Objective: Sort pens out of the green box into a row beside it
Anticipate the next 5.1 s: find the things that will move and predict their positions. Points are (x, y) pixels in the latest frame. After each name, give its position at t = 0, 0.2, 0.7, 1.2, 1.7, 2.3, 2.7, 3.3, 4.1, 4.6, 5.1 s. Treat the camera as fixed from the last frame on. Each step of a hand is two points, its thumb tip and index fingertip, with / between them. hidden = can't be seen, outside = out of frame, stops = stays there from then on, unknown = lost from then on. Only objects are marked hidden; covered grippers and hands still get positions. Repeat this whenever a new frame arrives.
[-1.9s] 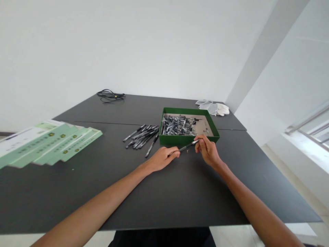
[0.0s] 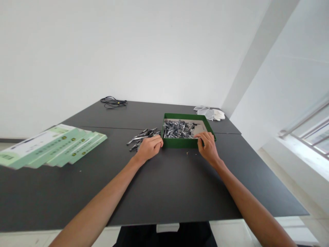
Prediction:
black and clear pen: hidden hidden hidden hidden hidden hidden hidden (195, 127) (182, 141) (188, 150) (188, 149)
left hand: (160, 142)/(162, 149) (171, 157)/(170, 164) (175, 162)/(176, 169) (190, 163)/(187, 164) (190, 155)/(184, 164) (191, 156)/(185, 166) (190, 157)/(186, 166) (189, 156)/(184, 166) (180, 143)/(183, 138) (190, 155)/(189, 158) (191, 156)/(189, 159)
right hand: (199, 140)/(194, 138) (196, 135)/(193, 135) (190, 138)/(187, 139) (190, 129)/(186, 128) (195, 119)/(194, 121) (187, 135)/(183, 133) (189, 136)/(186, 133) (195, 129)/(192, 125) (186, 147)/(186, 149) (192, 124)/(190, 126) (188, 133)/(184, 132)

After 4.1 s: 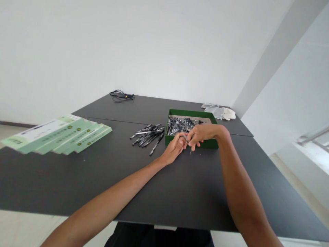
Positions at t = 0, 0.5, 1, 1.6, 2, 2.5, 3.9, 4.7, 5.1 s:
black and clear pen: (186, 139) (192, 149) (192, 148) (193, 148) (193, 148) (188, 143) stops
thin pen ink refill: hidden hidden hidden hidden hidden (201, 107) (198, 124) stops
left hand: (183, 141)/(187, 136) (194, 155)/(192, 159) (194, 156)/(192, 159) (194, 157)/(192, 159) (193, 157)/(192, 159) (190, 147)/(189, 151) stops
right hand: (189, 147)/(189, 148) (198, 122)/(196, 124) (194, 131)/(189, 130) (194, 130)/(193, 131) (190, 128)/(192, 127) (213, 104)/(211, 105) (204, 115)/(204, 116) (200, 115)/(200, 116) (200, 115)/(199, 116)

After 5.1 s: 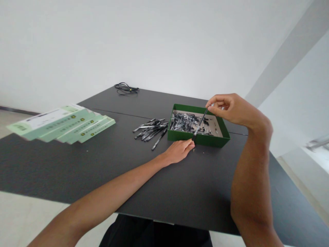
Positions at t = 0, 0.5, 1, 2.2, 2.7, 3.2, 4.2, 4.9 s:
right hand: (207, 110)/(206, 111) (207, 109)/(206, 110) (208, 108)/(207, 110) (198, 130)/(196, 128) (201, 127)/(199, 127) (192, 132)/(191, 129) (210, 131)/(205, 127) unknown

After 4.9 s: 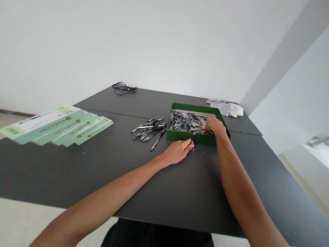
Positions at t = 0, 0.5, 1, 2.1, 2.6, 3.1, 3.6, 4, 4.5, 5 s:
black and clear pen: (193, 139) (192, 139) (189, 136) stops

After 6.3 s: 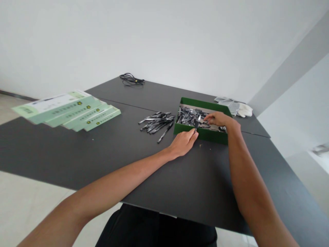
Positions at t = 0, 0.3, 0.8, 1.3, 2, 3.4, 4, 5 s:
black and clear pen: (196, 129) (196, 129) (196, 129) (196, 129) (195, 128) (192, 114) (158, 130) (151, 135)
clear pen cap: hidden (207, 123) (205, 109) (202, 116) (197, 120) (197, 104) hidden hidden
left hand: (198, 134)/(196, 139) (198, 134)/(196, 139) (198, 134)/(196, 140) (198, 134)/(195, 140) (197, 132)/(193, 139) (199, 139)/(198, 141) (198, 145)/(195, 147) (198, 145)/(197, 147)
right hand: (210, 124)/(205, 121) (208, 127)/(207, 125) (209, 108)/(204, 106) (204, 114)/(200, 114) (196, 116)/(194, 122) (194, 98)/(194, 101) (163, 117)/(164, 116) (213, 121)/(211, 123)

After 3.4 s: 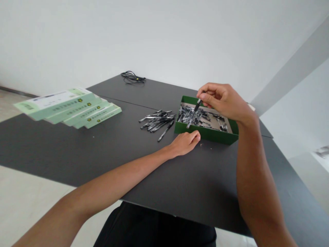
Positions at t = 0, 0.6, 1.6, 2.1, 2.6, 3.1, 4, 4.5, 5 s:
black and clear pen: (194, 113) (159, 129) (152, 134) stops
clear pen barrel with black grip: hidden hidden hidden hidden (213, 122) (214, 114) (216, 111) (217, 109) (219, 103)
left hand: (200, 138)/(199, 141) (199, 144)/(196, 146) stops
right hand: (197, 95)/(196, 99) (164, 115)/(165, 115) (214, 120)/(213, 122) (213, 125)/(214, 118) (214, 129)/(213, 123) (212, 117)/(212, 120) (214, 113)/(211, 112) (216, 105)/(213, 110) (220, 109)/(219, 104)

